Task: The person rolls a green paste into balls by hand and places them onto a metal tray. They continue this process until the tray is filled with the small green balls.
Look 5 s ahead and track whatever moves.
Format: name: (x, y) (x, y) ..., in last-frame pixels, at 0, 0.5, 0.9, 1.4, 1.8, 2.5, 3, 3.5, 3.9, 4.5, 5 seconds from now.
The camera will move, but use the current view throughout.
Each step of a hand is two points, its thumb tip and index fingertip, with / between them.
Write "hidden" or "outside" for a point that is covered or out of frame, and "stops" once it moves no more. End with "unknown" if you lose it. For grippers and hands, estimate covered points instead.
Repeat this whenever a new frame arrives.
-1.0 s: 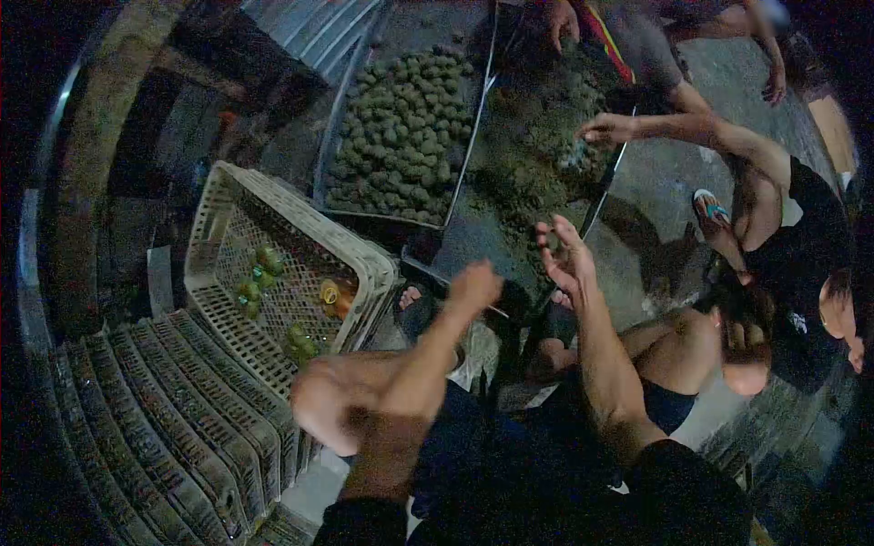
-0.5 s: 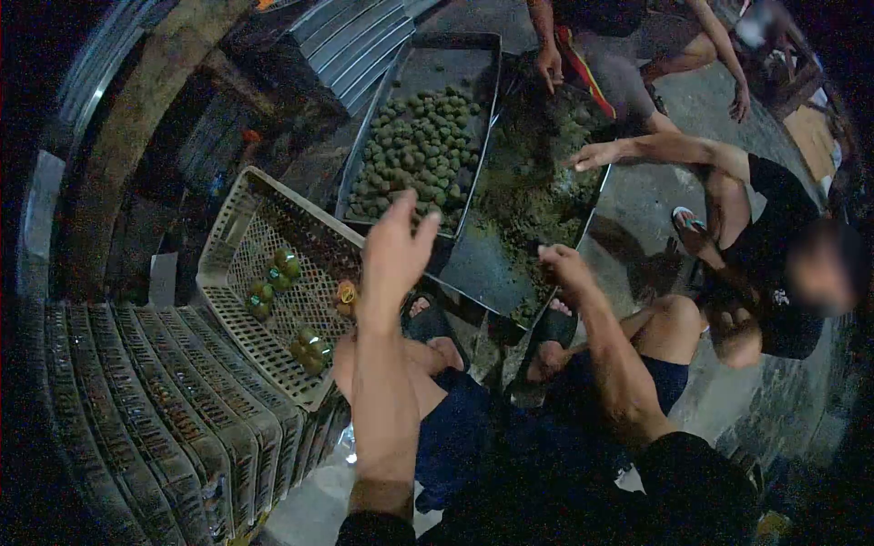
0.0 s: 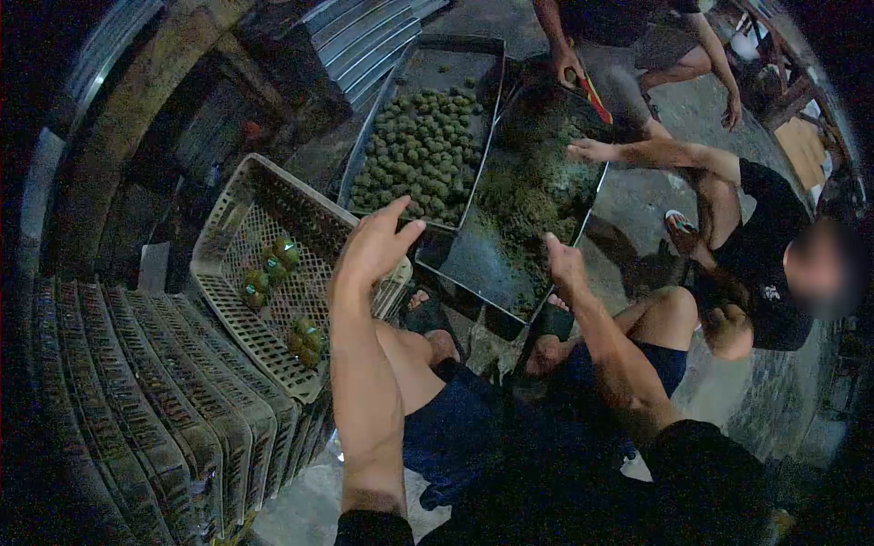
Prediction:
small lump of green paste: (548, 255) (537, 271) (545, 299) (520, 282) (528, 277) (544, 266) (535, 267) (540, 275) (546, 274) (544, 266) (553, 266)
left hand: (419, 224)/(403, 200) (413, 230)/(396, 202) (405, 244)/(389, 216) (411, 244)/(397, 217) (408, 242)/(402, 209) (427, 231)/(412, 209) stops
right hand: (549, 237)/(550, 260) (536, 244)/(537, 268) (546, 276)/(539, 292) (519, 295)/(523, 294) (513, 315)/(516, 313) (538, 254)/(544, 261) (528, 261)/(545, 266) (539, 269)/(550, 274) (539, 268)/(548, 274) (536, 267)/(544, 265) (561, 245)/(554, 250)

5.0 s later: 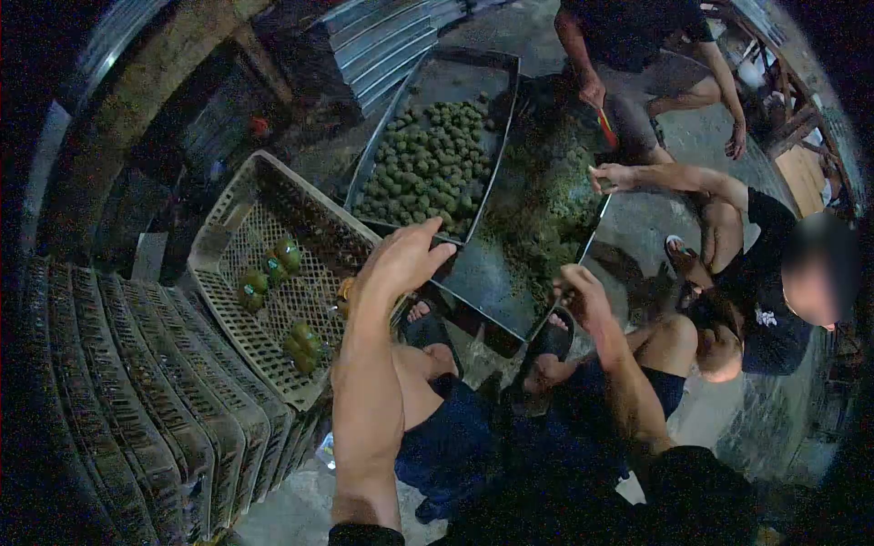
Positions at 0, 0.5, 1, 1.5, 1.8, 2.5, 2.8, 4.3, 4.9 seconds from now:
small lump of green paste: (560, 287) (560, 291) (516, 265) (536, 269) (548, 271) (553, 287) (543, 290) (545, 287) (544, 300)
left hand: (447, 247)/(432, 219) (420, 256)/(402, 230) (420, 253)/(404, 225) (422, 246)/(412, 215) (423, 244)/(412, 214) (441, 252)/(425, 225) (441, 263)/(425, 233) (443, 258)/(426, 229) (400, 260)/(384, 231)
right hand: (570, 266)/(562, 271) (563, 276)/(562, 291) (516, 256)/(512, 259) (533, 307)/(537, 310) (551, 266)/(546, 269) (556, 268)/(551, 275) (541, 275)/(540, 286) (552, 271)/(548, 281) (549, 277)/(540, 294)

